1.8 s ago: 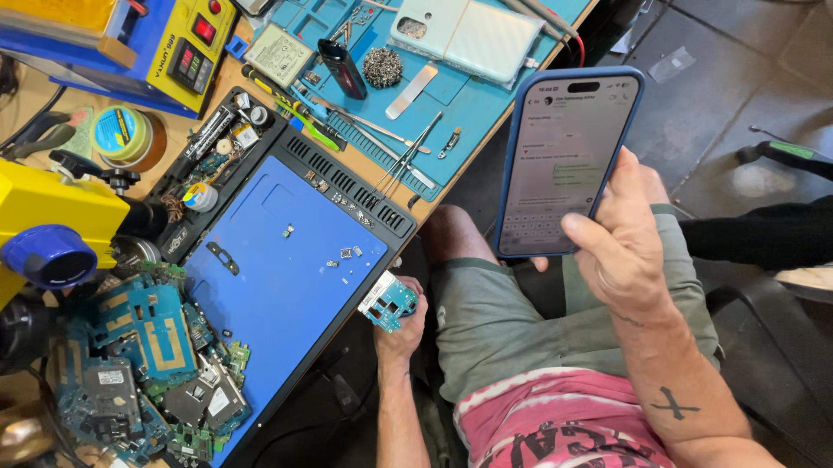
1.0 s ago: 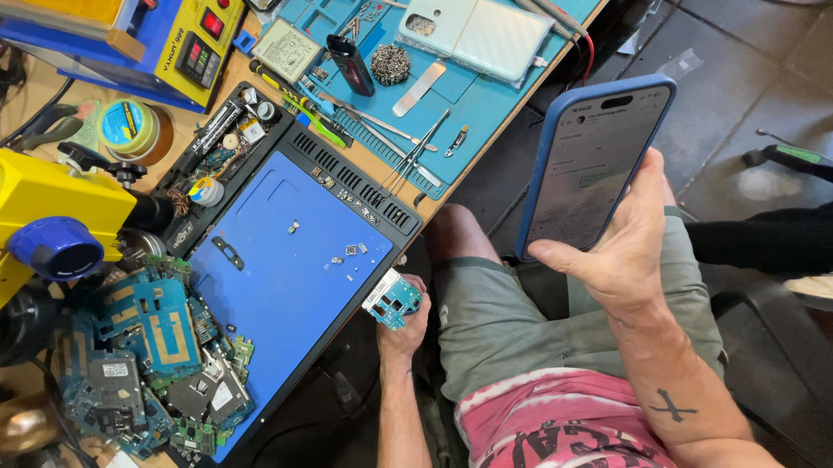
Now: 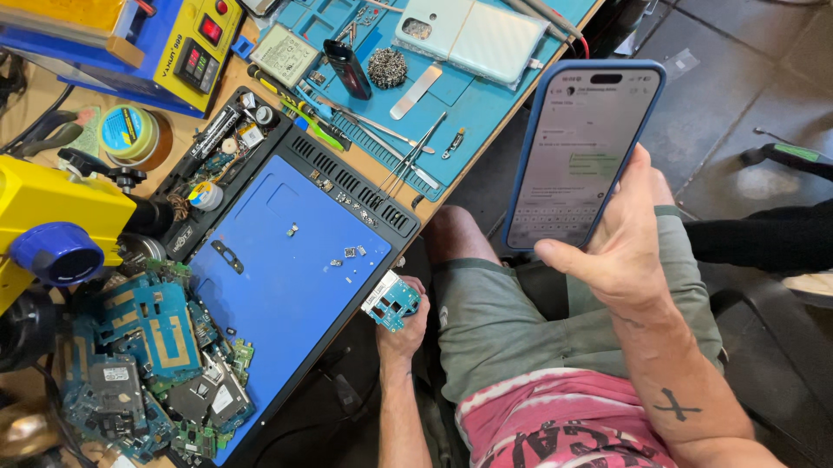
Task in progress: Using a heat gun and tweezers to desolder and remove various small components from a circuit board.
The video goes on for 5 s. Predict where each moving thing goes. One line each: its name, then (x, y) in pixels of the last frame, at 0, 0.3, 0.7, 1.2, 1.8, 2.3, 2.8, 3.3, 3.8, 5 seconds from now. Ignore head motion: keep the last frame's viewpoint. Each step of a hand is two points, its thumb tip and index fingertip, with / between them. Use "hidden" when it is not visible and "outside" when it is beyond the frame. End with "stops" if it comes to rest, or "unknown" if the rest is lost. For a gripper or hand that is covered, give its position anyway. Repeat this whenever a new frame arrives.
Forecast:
smartphone in blue case: (582, 156) (583, 158) (580, 153) (586, 157) (559, 151) (569, 164) (564, 163) (559, 169) (562, 169) (582, 164)
right hand: (541, 247)/(597, 152) (532, 249)/(600, 147) (544, 245)/(595, 144) (535, 247)/(602, 143) (556, 235)/(573, 136) (564, 215)/(584, 152) (551, 248)/(587, 149) (540, 244)/(579, 148) (550, 241)/(582, 153) (532, 246)/(600, 150)

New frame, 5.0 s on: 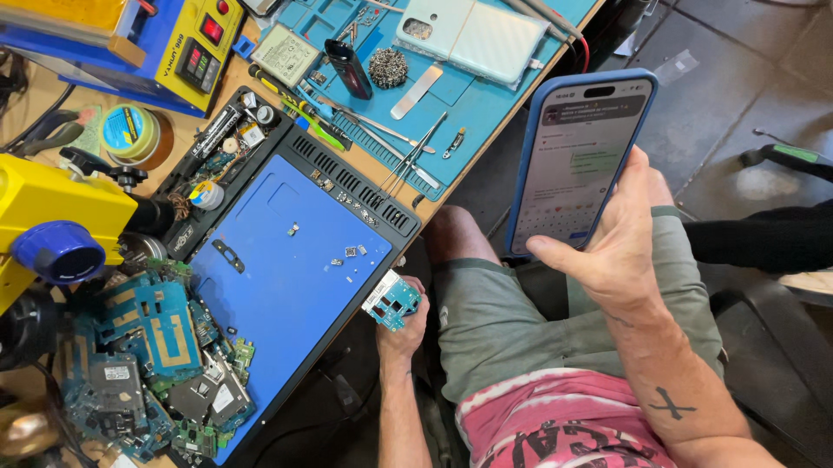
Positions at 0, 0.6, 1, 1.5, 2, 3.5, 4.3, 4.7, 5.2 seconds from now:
smartphone in blue case: (579, 164) (576, 162) (574, 165) (587, 170) (589, 172) (575, 163) (550, 133) (494, 68) (502, 72)
left hand: (422, 302)/(421, 302) (422, 302)/(422, 303) (422, 303)/(422, 303) (421, 303)/(421, 302) (421, 303)/(421, 304) (425, 302)/(419, 309) (424, 305)/(422, 302) (414, 302)/(410, 289) (420, 306)/(424, 298)
right hand: (530, 245)/(597, 149) (571, 221)/(593, 160) (564, 228)/(590, 161) (544, 241)/(601, 166) (540, 236)/(603, 177) (603, 213)/(603, 146) (618, 156)/(571, 110) (554, 53)/(511, 38) (526, 150)/(552, 66)

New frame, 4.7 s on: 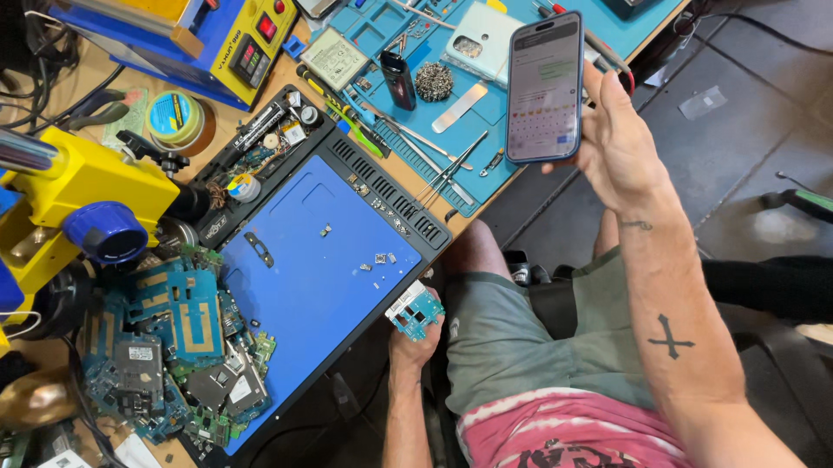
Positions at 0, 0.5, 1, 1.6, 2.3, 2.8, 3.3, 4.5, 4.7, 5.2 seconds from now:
metal tweezers: (453, 169) (453, 169) (453, 169) (453, 169) (454, 156) (476, 311) (470, 308) (474, 315) (480, 315) (518, 294)
left hand: (429, 307)/(426, 294) (435, 312)/(439, 305) (442, 319)/(436, 303) (442, 309)/(448, 300) (444, 310)/(452, 296) (451, 314)/(457, 309) (457, 314)/(463, 305) (443, 317)/(436, 327) (444, 317)/(445, 309) (447, 310)/(439, 317)
right hand: (612, 83)/(565, 62) (566, 173)/(604, 94) (562, 185)/(597, 128) (493, 185)/(482, 181) (477, 158)/(460, 161) (500, 326)/(499, 324) (494, 322)/(493, 317) (494, 334)/(492, 322) (503, 333)/(498, 318) (527, 313)/(520, 306)

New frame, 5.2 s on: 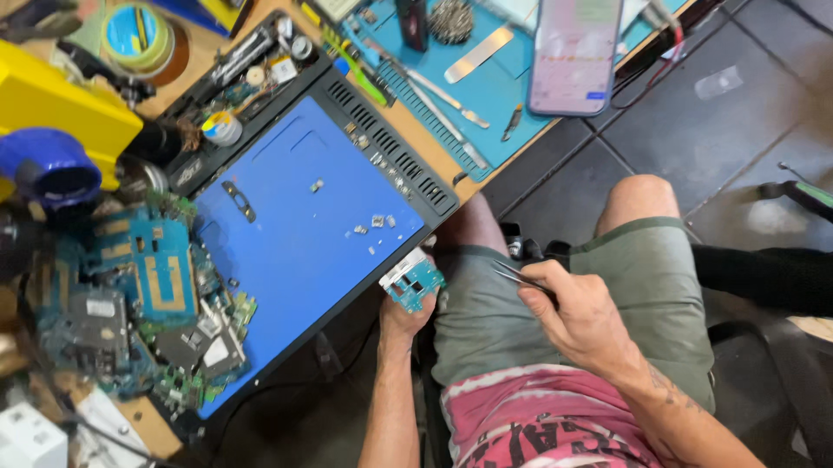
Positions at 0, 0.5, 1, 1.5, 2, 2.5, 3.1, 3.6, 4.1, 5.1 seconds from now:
metal tweezers: (521, 277) (463, 304) (459, 287) (449, 300) (450, 300) (455, 297) (455, 304) (456, 305) (462, 306) (516, 303)
left hand: (440, 285)/(431, 292) (444, 292)/(452, 284) (445, 288)/(447, 286) (443, 290)/(449, 274) (442, 291)/(453, 285) (443, 289)/(446, 286) (446, 293)/(447, 284) (441, 294)/(437, 296) (441, 295)/(439, 296) (439, 298)/(432, 303)
right hand: (529, 298)/(522, 290) (495, 324)/(477, 309) (495, 310)/(476, 298) (479, 324)/(465, 309) (481, 322)/(466, 308) (488, 321)/(470, 305) (491, 323)/(474, 308) (491, 328)/(477, 309) (492, 329)/(480, 310) (519, 326)/(513, 302)

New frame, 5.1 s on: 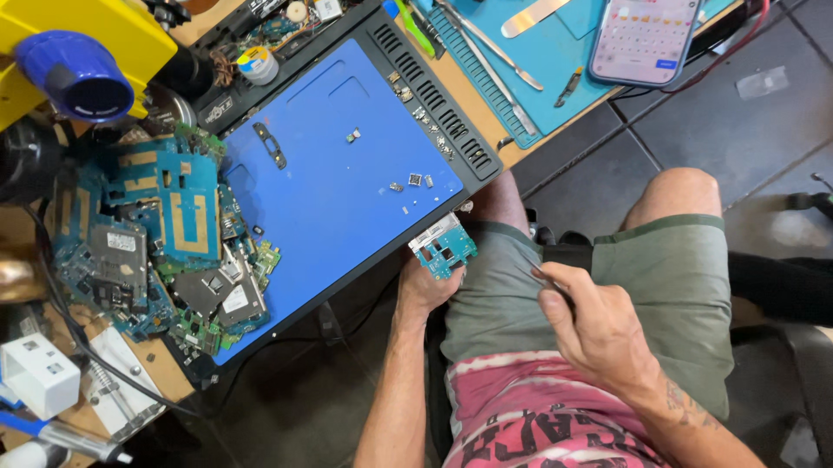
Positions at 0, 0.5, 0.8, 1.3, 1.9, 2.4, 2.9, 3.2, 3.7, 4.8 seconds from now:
metal tweezers: (549, 279) (543, 276) (520, 272) (490, 272) (486, 271) (484, 276) (473, 276) (472, 269) (464, 269) (457, 285)
left hand: (459, 271)/(452, 275) (461, 266)/(461, 262) (463, 263)/(464, 253) (464, 261)/(465, 251) (462, 265)/(463, 259) (465, 263)/(465, 255) (451, 267)/(457, 272) (453, 266)/(461, 267) (459, 262)/(467, 246) (454, 261)/(464, 250)
right hand: (551, 303)/(546, 278) (550, 298)/(549, 282) (541, 298)/(528, 272) (526, 296)/(510, 276) (523, 296)/(506, 277) (522, 299)/(505, 280) (508, 299)/(492, 282) (506, 294)/(493, 278) (492, 292)/(481, 279) (491, 304)/(478, 291)

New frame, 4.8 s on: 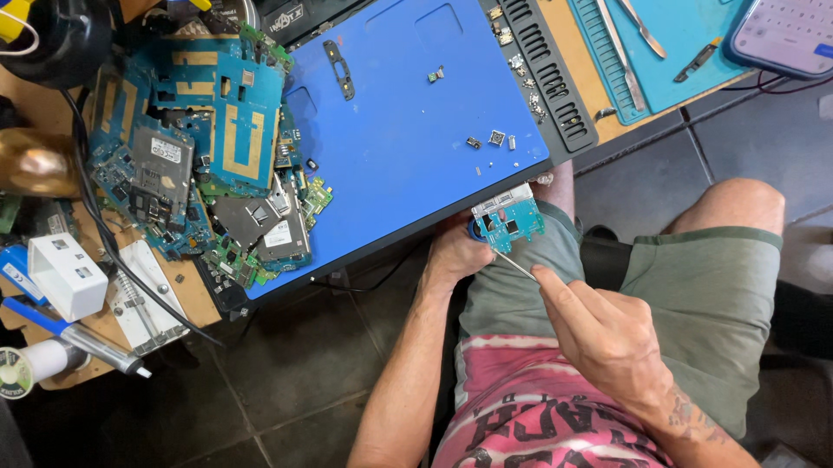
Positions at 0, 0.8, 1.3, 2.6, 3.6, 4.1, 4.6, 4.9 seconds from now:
metal tweezers: (517, 266) (520, 265) (523, 264) (504, 349) (599, 346) (565, 399) (604, 303) (590, 286)
blue and yellow heat gun: (476, 230) (476, 235) (476, 236) (421, 395) (343, 297) (335, 450) (356, 367) (496, 348)
left hand: (496, 238)/(509, 229) (491, 238)/(504, 219) (494, 246)/(499, 235) (474, 386)/(418, 391) (443, 332)/(429, 318) outside (327, 394)/(338, 358) (374, 433)/(378, 335)
right hand: (551, 292)/(541, 277) (557, 292)/(543, 276) (555, 289)/(542, 277) (487, 433)/(450, 338) outside/(484, 419) outside/(480, 441) (622, 331)/(588, 315) (609, 318)/(597, 291)

